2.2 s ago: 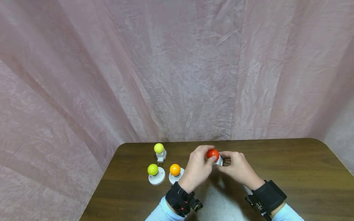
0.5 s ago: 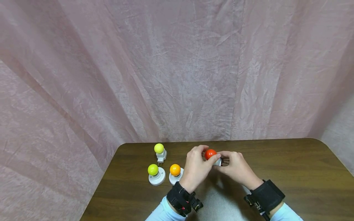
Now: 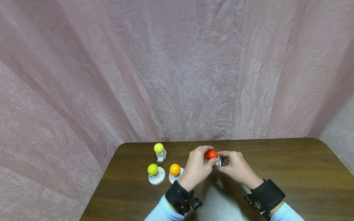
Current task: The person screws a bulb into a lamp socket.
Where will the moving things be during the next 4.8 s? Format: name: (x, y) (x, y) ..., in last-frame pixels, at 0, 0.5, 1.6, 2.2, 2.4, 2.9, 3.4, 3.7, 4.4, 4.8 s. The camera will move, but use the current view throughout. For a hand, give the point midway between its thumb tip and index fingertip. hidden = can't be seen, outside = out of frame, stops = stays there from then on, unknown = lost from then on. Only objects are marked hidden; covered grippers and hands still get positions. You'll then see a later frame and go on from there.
red light bulb: (211, 155) (212, 155) (212, 154) (212, 156) (214, 158) (217, 154) (217, 156) (216, 156) (202, 146) (193, 142)
white plug-in lamp socket: (218, 161) (218, 161) (218, 160) (219, 163) (220, 163) (218, 162) (220, 162) (220, 163) (206, 154) (198, 148)
left hand: (214, 152) (213, 152) (213, 151) (214, 153) (216, 155) (215, 154) (217, 160) (216, 162) (202, 152) (194, 147)

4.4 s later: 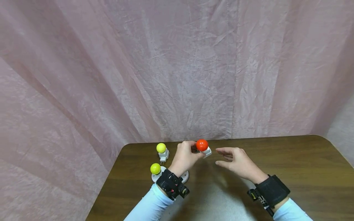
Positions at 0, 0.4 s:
red light bulb: (202, 145) (194, 141)
white plug-in lamp socket: (206, 152) (199, 147)
left hand: (202, 150) (195, 146)

